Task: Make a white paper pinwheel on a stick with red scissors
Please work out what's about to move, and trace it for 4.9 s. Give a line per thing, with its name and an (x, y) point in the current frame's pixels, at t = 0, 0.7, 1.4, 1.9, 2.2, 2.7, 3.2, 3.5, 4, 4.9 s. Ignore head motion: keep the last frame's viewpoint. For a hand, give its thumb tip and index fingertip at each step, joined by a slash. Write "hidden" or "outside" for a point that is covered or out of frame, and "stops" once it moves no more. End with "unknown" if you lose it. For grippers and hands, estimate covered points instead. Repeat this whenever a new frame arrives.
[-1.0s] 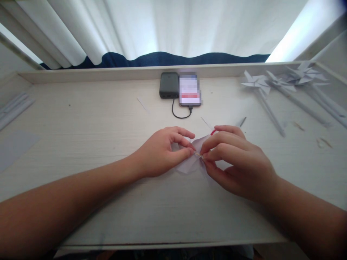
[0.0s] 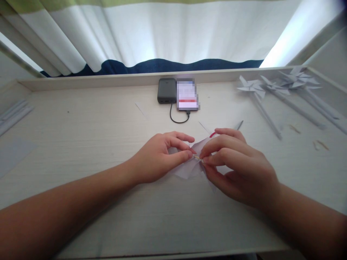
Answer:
white paper pinwheel head with toothpick pin: (194, 162) (194, 158) (194, 154) (195, 151) (194, 152) (194, 155) (195, 152) (193, 159) (194, 160) (186, 178)
left hand: (193, 154)/(197, 159) (193, 155)/(194, 158) (193, 152)/(194, 155) (191, 150)/(192, 152) (194, 152)/(193, 153) (193, 152)/(193, 151) (193, 151)/(196, 150) (193, 152)/(196, 150) (196, 155)/(194, 154) (190, 167)/(197, 152)
right hand: (208, 164)/(212, 171) (207, 162)/(208, 170) (208, 162)/(207, 170) (206, 161)/(207, 169) (206, 162)/(207, 169) (209, 162)/(209, 171) (207, 161)/(210, 169) (207, 162)/(209, 171) (206, 161)/(206, 169) (201, 181)/(200, 190)

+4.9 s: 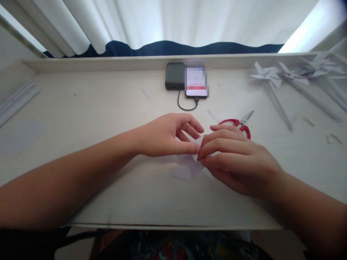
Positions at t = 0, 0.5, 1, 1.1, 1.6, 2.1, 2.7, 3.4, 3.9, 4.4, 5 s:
white paper pinwheel head with toothpick pin: (194, 160) (192, 162) (194, 155) (196, 152) (204, 139) (202, 142) (203, 141) (202, 141) (202, 143) stops
left hand: (199, 150)/(206, 137) (192, 159)/(205, 149) (192, 143)/(201, 137) (195, 140)/(203, 135) (209, 125)/(206, 126) (200, 137)/(199, 135) (200, 133)/(197, 135) (200, 135)/(197, 136) (196, 136)/(194, 137) (200, 138)/(195, 139) (201, 136)/(193, 139)
right hand: (209, 163)/(208, 171) (207, 168)/(206, 176) (211, 160)/(211, 168) (212, 159)/(213, 166) (220, 150)/(220, 158) (219, 151)/(218, 159) (219, 151)/(219, 161) (218, 150)/(218, 160) (218, 152)/(218, 162) (217, 153)/(217, 162) (218, 154)/(218, 166)

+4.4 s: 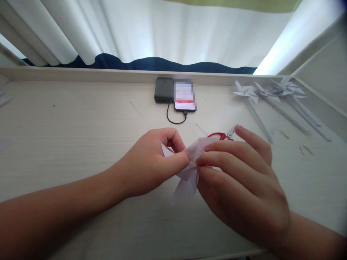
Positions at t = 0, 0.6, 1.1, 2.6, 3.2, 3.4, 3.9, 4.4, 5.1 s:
left hand: (188, 158)/(183, 159) (189, 156)/(181, 159) (187, 155)/(178, 159) (190, 151)/(186, 151) (192, 154)/(187, 155) (193, 158)/(188, 158) (189, 151)/(189, 150) (191, 150)/(191, 144) (190, 153)/(189, 145)
right hand: (205, 174)/(206, 185) (206, 176)/(206, 190) (208, 176)/(207, 190) (205, 175)/(204, 183) (204, 177)/(206, 186) (203, 178)/(202, 183) (201, 177)/(208, 191) (204, 179)/(205, 188) (203, 183)/(208, 192)

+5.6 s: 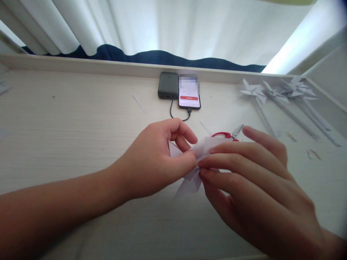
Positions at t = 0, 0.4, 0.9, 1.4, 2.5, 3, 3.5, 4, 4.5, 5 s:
white paper pinwheel head with toothpick pin: (196, 165) (196, 161) (187, 169) (191, 174) (191, 164) (190, 164) (191, 163) (190, 164) (190, 163) (193, 155)
left hand: (194, 155)/(194, 146) (197, 154)/(195, 142) (187, 162)/(197, 155) (184, 166)/(186, 164) (181, 157)/(179, 160) (183, 158)/(182, 161) (184, 157)/(185, 161) (186, 159)/(183, 158) (185, 158)/(183, 157) (185, 151)/(189, 152)
right hand: (209, 183)/(208, 187) (211, 172)/(208, 176) (201, 174)/(195, 178) (201, 171)/(196, 176) (203, 159)/(198, 161) (200, 161)/(199, 161) (200, 161)/(203, 161) (200, 162)/(194, 162) (200, 162)/(192, 163) (203, 159)/(196, 157)

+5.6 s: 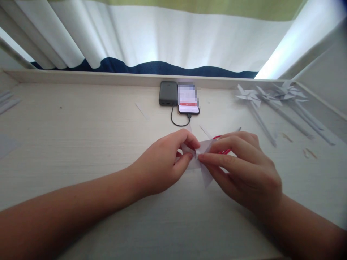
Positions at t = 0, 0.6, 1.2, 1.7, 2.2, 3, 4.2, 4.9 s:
white paper pinwheel head with toothpick pin: (197, 157) (197, 157) (198, 154) (201, 150) (202, 149) (209, 183) (206, 167) (207, 149)
left hand: (191, 155)/(198, 151) (194, 155)/(195, 146) (198, 154)/(199, 141) (190, 151)/(194, 140) (188, 155)/(193, 132) (211, 191)/(220, 161) (208, 178)/(206, 171) (207, 167)/(199, 158)
right hand: (208, 160)/(203, 160) (207, 163)/(200, 165) (209, 161)/(202, 160) (232, 141)/(244, 134) (215, 156)/(205, 146) (220, 192)/(215, 171) (215, 168)/(228, 164) (209, 160)/(210, 158)

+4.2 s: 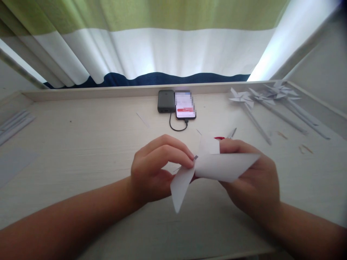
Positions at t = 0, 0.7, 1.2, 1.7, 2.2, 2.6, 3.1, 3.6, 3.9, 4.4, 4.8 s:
white paper pinwheel head with toothpick pin: (200, 166) (200, 150) (201, 148) (203, 149) (200, 157) (197, 155) (197, 160) (197, 161) (197, 164) (192, 164) (190, 164)
left hand: (201, 175)/(197, 169) (200, 167)/(192, 159) (200, 166)/(195, 150) (200, 171)/(198, 157) (199, 159)/(195, 152) (197, 157)/(195, 155) (197, 157)/(196, 163) (199, 167)/(201, 160) (197, 163)/(202, 159) (202, 164)/(199, 163) (202, 165)/(196, 166)
right hand: (209, 168)/(218, 162) (204, 160)/(204, 158) (208, 159)/(210, 161) (206, 157)/(211, 158) (205, 160)/(207, 157) (208, 161)/(203, 155) (209, 164)/(198, 159) (207, 163)/(201, 161) (206, 162)/(199, 158) (202, 164)/(198, 162) (203, 165)/(195, 164)

